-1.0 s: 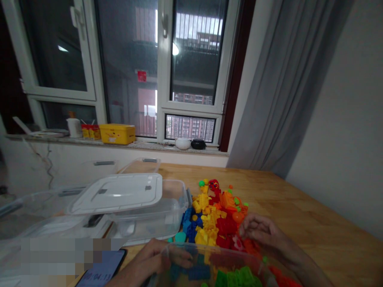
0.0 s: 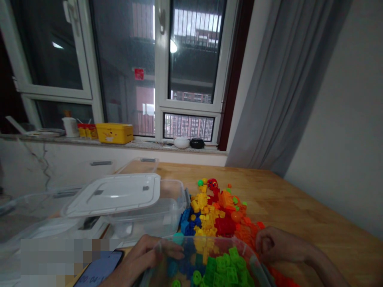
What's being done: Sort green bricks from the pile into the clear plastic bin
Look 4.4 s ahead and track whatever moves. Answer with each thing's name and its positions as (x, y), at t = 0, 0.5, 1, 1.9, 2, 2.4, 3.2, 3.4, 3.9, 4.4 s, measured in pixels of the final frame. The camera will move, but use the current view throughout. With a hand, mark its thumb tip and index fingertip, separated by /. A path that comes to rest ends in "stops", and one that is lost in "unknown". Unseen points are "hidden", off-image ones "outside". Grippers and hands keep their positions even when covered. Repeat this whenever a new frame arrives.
small green brick: hidden hidden (254, 240) (242, 235) (241, 246) (236, 257) (235, 252) stops
right hand: (265, 261)/(261, 257) (264, 259)/(260, 254) (256, 246)/(259, 243) (244, 233)/(244, 236) (243, 244)/(240, 245) (240, 259)/(235, 254) (235, 241)/(230, 243) (241, 216)/(239, 223) (267, 262)/(263, 257) (281, 281)/(269, 270)

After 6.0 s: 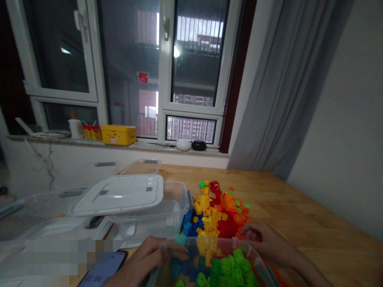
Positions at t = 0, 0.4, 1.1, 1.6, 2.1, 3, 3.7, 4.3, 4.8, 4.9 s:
green brick: hidden hidden hidden (243, 225) (237, 254) (239, 258) hidden hidden hidden hidden
right hand: (240, 240)/(241, 242) (242, 248)/(243, 248) (240, 236)/(242, 239) (245, 220)/(240, 220) (243, 252)/(234, 252) (240, 256)/(232, 251) (243, 272)/(232, 251) (248, 286)/(236, 257) (258, 209)/(256, 210) (263, 211)/(261, 210)

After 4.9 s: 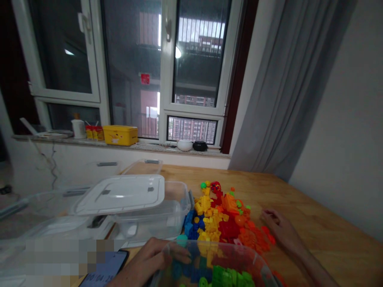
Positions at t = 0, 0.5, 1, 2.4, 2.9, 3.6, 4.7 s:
lime green brick: (248, 208) (248, 208) (247, 206) (248, 209) (248, 210) (248, 211) (244, 199)
left hand: (167, 258)/(181, 256) (172, 254)/(186, 258) (175, 252)/(187, 257) (175, 255)/(188, 259) (171, 255)/(185, 257) (173, 255)/(186, 260) (175, 259)/(187, 261)
right hand: (263, 212)/(262, 211) (255, 207)/(255, 208) (250, 209)/(248, 208) (250, 209)/(250, 210) (250, 210)/(250, 211) (250, 210)/(250, 210) (250, 195)/(247, 198)

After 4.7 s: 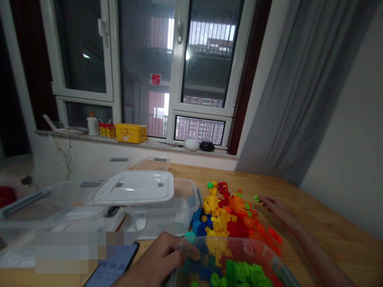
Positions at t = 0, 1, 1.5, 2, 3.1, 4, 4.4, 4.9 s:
lime green brick: (256, 198) (238, 255) hidden hidden hidden hidden hidden hidden
lime green brick: (250, 214) (250, 214) (250, 214) (250, 214) (249, 213) (245, 198) (234, 206) (224, 250)
left hand: (187, 252)/(197, 256) (177, 243)/(189, 252) stops
right hand: (260, 196)/(256, 199) (241, 257)/(235, 252) (238, 204)/(232, 205) (252, 212)/(252, 215) (253, 214)/(258, 219) (248, 200)/(248, 202) (239, 210)/(234, 207) (231, 258)/(224, 247)

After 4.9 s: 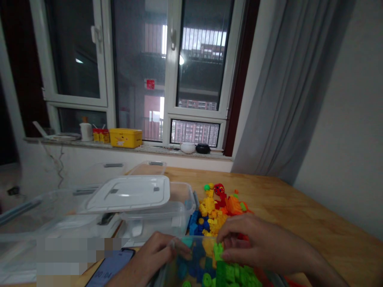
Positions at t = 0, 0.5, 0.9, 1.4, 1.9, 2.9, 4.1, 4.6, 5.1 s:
lime green brick: (219, 251) (223, 255) (222, 266) hidden hidden hidden hidden hidden hidden
right hand: (225, 259)/(219, 248) (230, 263)/(226, 254) (235, 227)/(231, 226) (245, 197)/(244, 199) (247, 210)/(246, 213) (242, 200)/(241, 203) outside outside outside/(215, 285)

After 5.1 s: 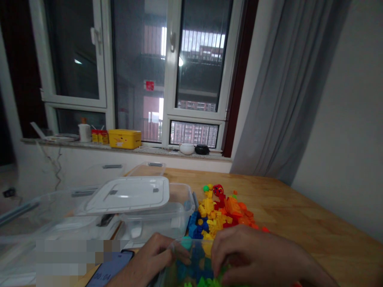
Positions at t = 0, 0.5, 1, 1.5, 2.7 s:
clear plastic bin: (212, 266) (219, 265) stops
right hand: outside/(215, 284) (245, 191)/(242, 192) (238, 203)/(236, 196) (239, 204)/(237, 198) (240, 205)/(238, 197)

